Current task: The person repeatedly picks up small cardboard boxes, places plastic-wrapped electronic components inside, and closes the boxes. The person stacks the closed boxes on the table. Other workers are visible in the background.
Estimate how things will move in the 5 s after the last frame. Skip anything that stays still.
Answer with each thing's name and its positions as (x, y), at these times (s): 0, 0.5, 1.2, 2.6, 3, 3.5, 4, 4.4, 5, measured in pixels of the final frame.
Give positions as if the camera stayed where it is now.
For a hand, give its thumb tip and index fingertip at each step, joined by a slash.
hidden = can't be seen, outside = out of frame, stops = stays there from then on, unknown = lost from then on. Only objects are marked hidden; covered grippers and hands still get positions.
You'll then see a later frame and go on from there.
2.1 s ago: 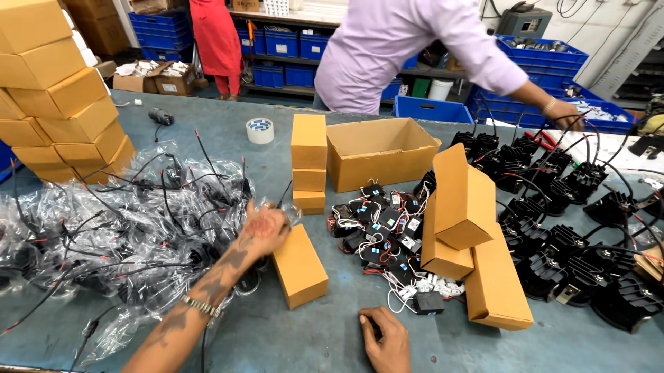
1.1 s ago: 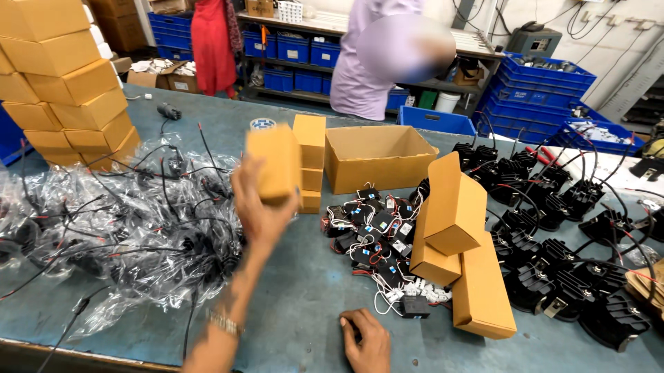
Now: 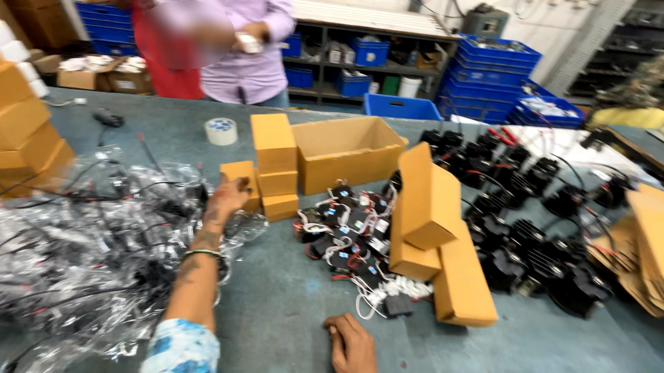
small brown cardboard box: (428, 203) (433, 206) (280, 283) (230, 335) (227, 336) (261, 320) (284, 335) (300, 350) (298, 347)
plastic-wrapped black component: hidden (214, 264) (214, 264) hidden (242, 256) (271, 287) (252, 296) (284, 314) (279, 323)
left hand: (238, 185)/(232, 175) (436, 175)/(419, 166) (276, 335)/(245, 280) outside/(192, 343) outside/(191, 340) (257, 369)/(223, 319) (253, 313)/(238, 276) (268, 327)/(259, 280) (259, 335)/(260, 282)
right hand: (335, 329)/(328, 325) (336, 334)/(333, 327) (331, 320)/(329, 315) (241, 243)/(230, 249) (249, 256)/(250, 254) (317, 238)/(302, 240) (296, 243)/(290, 251) (283, 294)/(305, 265) (286, 294)/(295, 292)

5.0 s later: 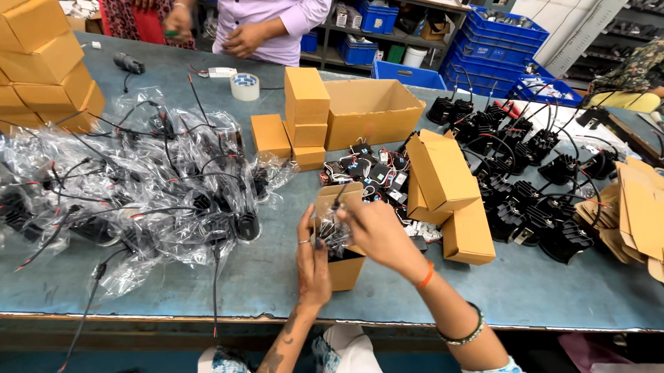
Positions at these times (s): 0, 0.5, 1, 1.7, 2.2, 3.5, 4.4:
small brown cardboard box: (343, 259) (343, 257) (344, 261) (341, 258) (345, 259) (350, 247) (347, 262)
plastic-wrapped black component: (336, 234) (340, 246) (337, 247) (341, 247) hidden hidden hidden
left hand: (323, 240)/(313, 207) (327, 243)/(315, 209) (328, 244)/(316, 209) (321, 247)/(303, 212) (326, 246)/(330, 227) (335, 256)/(337, 218) (323, 255)/(319, 220)
right hand: (339, 214)/(346, 214) (332, 252)/(330, 242) (324, 225)/(325, 199) (348, 245)/(334, 234) (363, 256)/(348, 252) (338, 277)/(341, 243) (378, 268)/(367, 234)

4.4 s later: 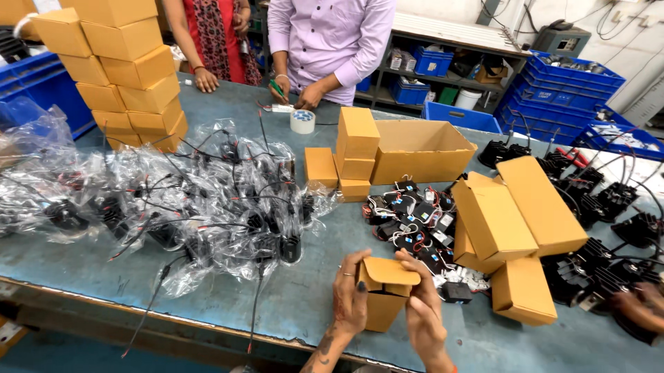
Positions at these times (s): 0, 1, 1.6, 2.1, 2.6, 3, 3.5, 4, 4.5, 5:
small brown cardboard box: (384, 292) (384, 293) (381, 301) (348, 198) (318, 143) (327, 143) (324, 152) stops
small brown cardboard box: (494, 220) (494, 220) (494, 220) (494, 220) (494, 220) (494, 220) (494, 220) (437, 213) (400, 258) (383, 260)
left hand: (360, 281)/(360, 247) (370, 289)/(382, 284) (391, 309)/(399, 262) (363, 219)/(363, 172) (331, 166)/(339, 145) (335, 171)/(342, 153) (463, 198)/(432, 181) (451, 203)/(428, 180) (383, 277)/(372, 228) (367, 295)/(343, 246)
right hand: (415, 303)/(406, 267) (403, 299)/(398, 289) (412, 301)/(418, 283) (402, 297)/(405, 287) (398, 297)/(402, 286) (398, 295)/(401, 287) (394, 296)/(397, 292) (430, 310)/(440, 295) (398, 303)/(417, 270) (366, 295)/(392, 264)

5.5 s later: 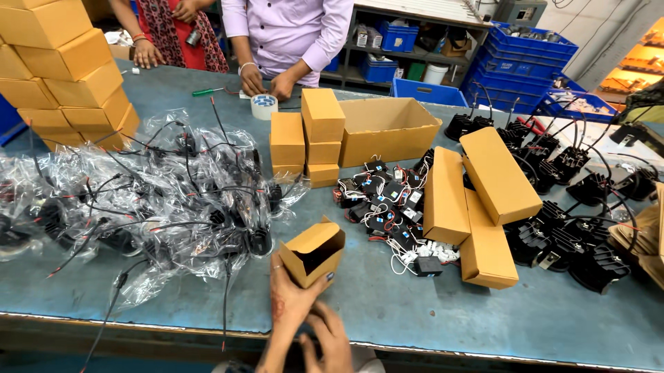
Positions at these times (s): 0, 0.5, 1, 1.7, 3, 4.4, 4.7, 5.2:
small brown cardboard box: (313, 256) (302, 261) (319, 264) (316, 262) (316, 271) (318, 252) (319, 253) (323, 263)
plastic-wrapped black component: (259, 240) (259, 240) (259, 240) (264, 228) (313, 241) hidden hidden (324, 266)
left hand: (330, 278)/(293, 251) (325, 290)/(305, 248) (327, 287)/(295, 241) (324, 285)/(294, 239) (326, 286)/(293, 241) (327, 285)/(296, 230) (332, 282)/(298, 234) (303, 261)/(299, 229)
right hand: (310, 333)/(313, 308) (304, 249)/(304, 232) (288, 222)/(288, 214) (258, 208)/(277, 205) (307, 197)/(327, 209) (304, 304)/(324, 292) (295, 309)/(327, 289) (349, 245)/(346, 220)

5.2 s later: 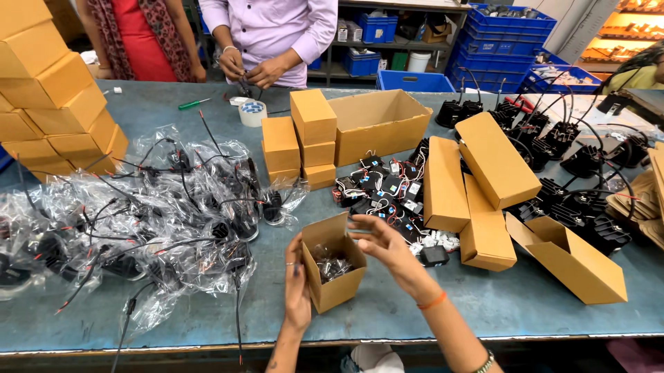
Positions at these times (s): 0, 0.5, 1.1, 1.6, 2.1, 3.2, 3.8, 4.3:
small brown cardboard box: (334, 265) (336, 274) (337, 270) (339, 271) (342, 272) (342, 254) (271, 111) (276, 120)
left hand: (313, 266)/(305, 232) (325, 256)/(327, 246) (321, 264)/(327, 253) (326, 270)/(330, 258) (326, 276)/(333, 266) (335, 270)/(339, 228) (270, 133)/(278, 105) (351, 190)/(360, 154)
right hand: (358, 244)/(352, 219) (366, 260)/(352, 247) (351, 265)/(349, 259) (358, 262)/(353, 261) (358, 271)/(356, 268) (377, 266)/(377, 258) (373, 266)/(373, 262) (369, 270)/(370, 264)

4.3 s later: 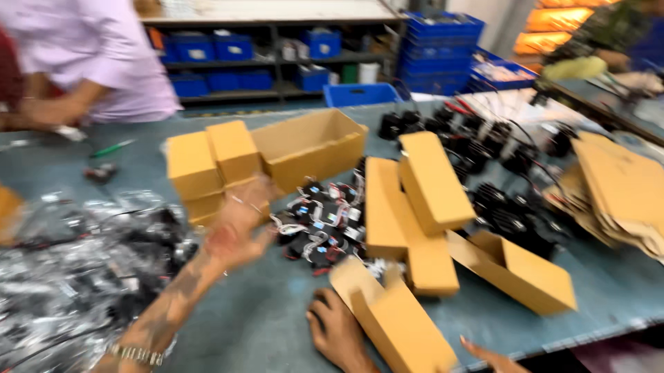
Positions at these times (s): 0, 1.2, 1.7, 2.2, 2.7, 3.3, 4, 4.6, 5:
small brown cardboard box: (399, 321) (276, 318) (219, 370) outside outside outside outside outside outside
plastic-wrapped black component: (202, 254) (202, 254) (202, 254) (202, 254) (198, 261) (216, 343) (227, 342) (245, 348) (270, 336)
left hand: (276, 236)/(280, 197) (294, 336)/(320, 327) (255, 316)/(218, 273) (150, 363)/(129, 322) (139, 365)/(120, 320) (171, 357)/(164, 297) (190, 350)/(183, 292) (215, 344)/(213, 289) (220, 355)/(211, 292)
right hand: (312, 318)/(313, 312) (304, 340)/(315, 297) (292, 362)/(296, 319) (231, 304)/(206, 285) (203, 276)/(183, 254) (217, 368)/(187, 315) (228, 353)/(226, 327) (229, 349)/(223, 336) (271, 326)/(278, 325)

